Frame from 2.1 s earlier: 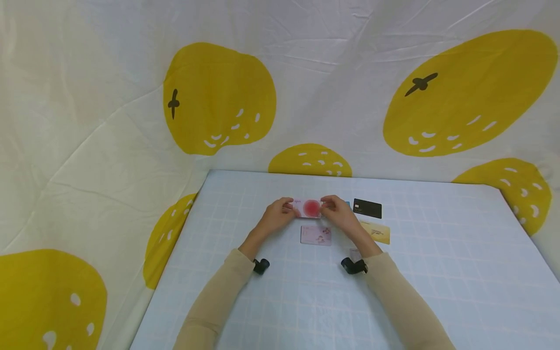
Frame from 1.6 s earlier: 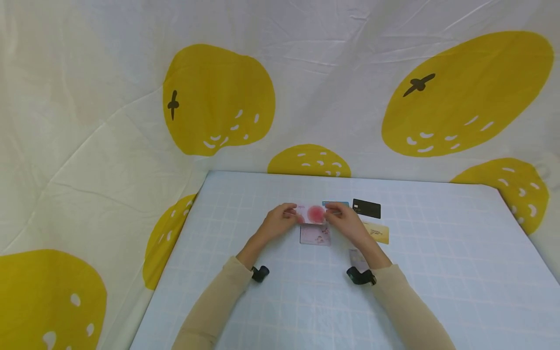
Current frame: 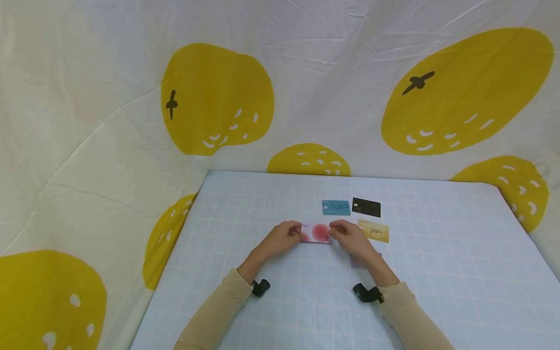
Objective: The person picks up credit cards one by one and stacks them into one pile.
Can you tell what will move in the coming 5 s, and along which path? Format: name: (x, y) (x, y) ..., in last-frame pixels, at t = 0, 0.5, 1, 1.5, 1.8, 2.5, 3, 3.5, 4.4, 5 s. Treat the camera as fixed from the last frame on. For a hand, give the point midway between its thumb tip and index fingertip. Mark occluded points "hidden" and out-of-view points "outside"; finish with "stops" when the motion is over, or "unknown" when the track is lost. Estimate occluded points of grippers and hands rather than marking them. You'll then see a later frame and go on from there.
left hand: (303, 233) (302, 233) (303, 233) (301, 231) (305, 222) (321, 206) stops
right hand: (329, 229) (329, 231) (329, 232) (330, 230) (337, 224) (351, 203) stops

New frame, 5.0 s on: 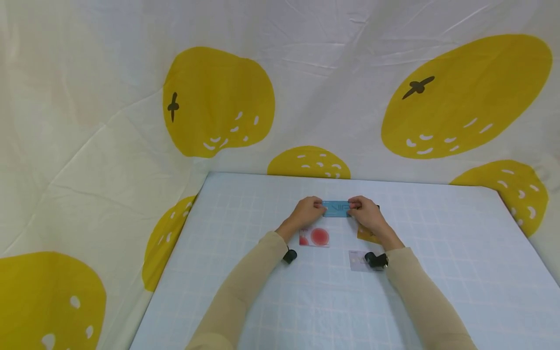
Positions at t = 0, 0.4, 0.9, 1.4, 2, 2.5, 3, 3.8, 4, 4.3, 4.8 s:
blue VIP card: (336, 209) (335, 208) (329, 211) (321, 217) (315, 226) (315, 232) stops
left hand: (324, 206) (323, 205) (317, 207) (308, 213) (302, 222) (302, 229) stops
right hand: (350, 206) (349, 205) (345, 209) (337, 215) (330, 224) (329, 230) stops

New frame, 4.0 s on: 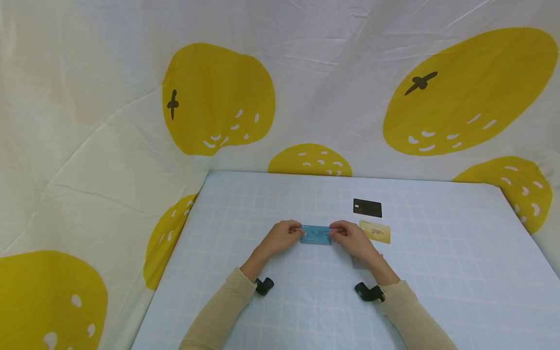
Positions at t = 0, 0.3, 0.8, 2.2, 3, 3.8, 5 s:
left hand: (303, 231) (303, 231) (303, 227) (354, 202) (357, 206) (356, 206) (349, 204)
right hand: (330, 232) (330, 231) (330, 230) (378, 204) (381, 209) (383, 208) (377, 206)

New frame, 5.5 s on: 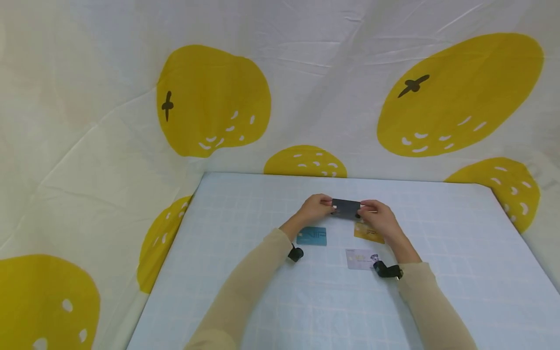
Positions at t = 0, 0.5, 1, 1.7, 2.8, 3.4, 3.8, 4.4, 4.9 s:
black card: (346, 209) (334, 212) (321, 217) (314, 227) (312, 233) stops
left hand: (334, 206) (321, 208) (308, 215) (299, 225) (299, 233) (299, 234) (298, 233) (298, 234) (302, 228)
right hand: (361, 207) (350, 210) (338, 216) (330, 225) (326, 233) (325, 234) (325, 234) (325, 234) (332, 230)

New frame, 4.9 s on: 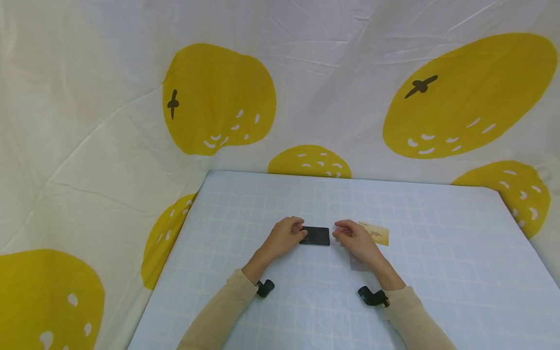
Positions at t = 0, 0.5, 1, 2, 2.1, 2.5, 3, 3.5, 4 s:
left hand: (305, 228) (332, 224) (358, 225) (363, 230) stops
right hand: (335, 231) (351, 227) (369, 226) (388, 231) (388, 232) (388, 236) (388, 237) (388, 235) (390, 231)

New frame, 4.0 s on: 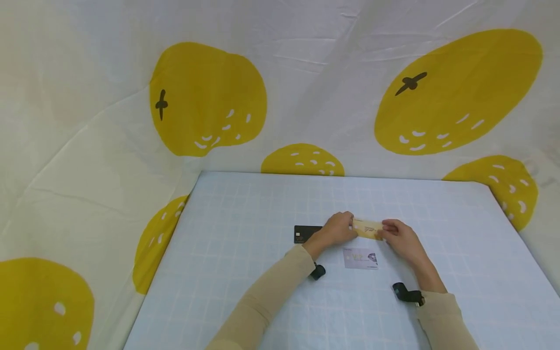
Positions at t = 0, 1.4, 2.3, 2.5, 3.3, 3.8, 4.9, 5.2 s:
gold card: (368, 229) (351, 224) (314, 228) (310, 229) (308, 234) stops
left hand: (355, 228) (340, 223) (302, 225) (298, 227) (296, 231) (296, 232) (296, 234) (300, 237)
right hand: (383, 228) (370, 217) (331, 222) (327, 224) (323, 229) (323, 229) (327, 229) (333, 229)

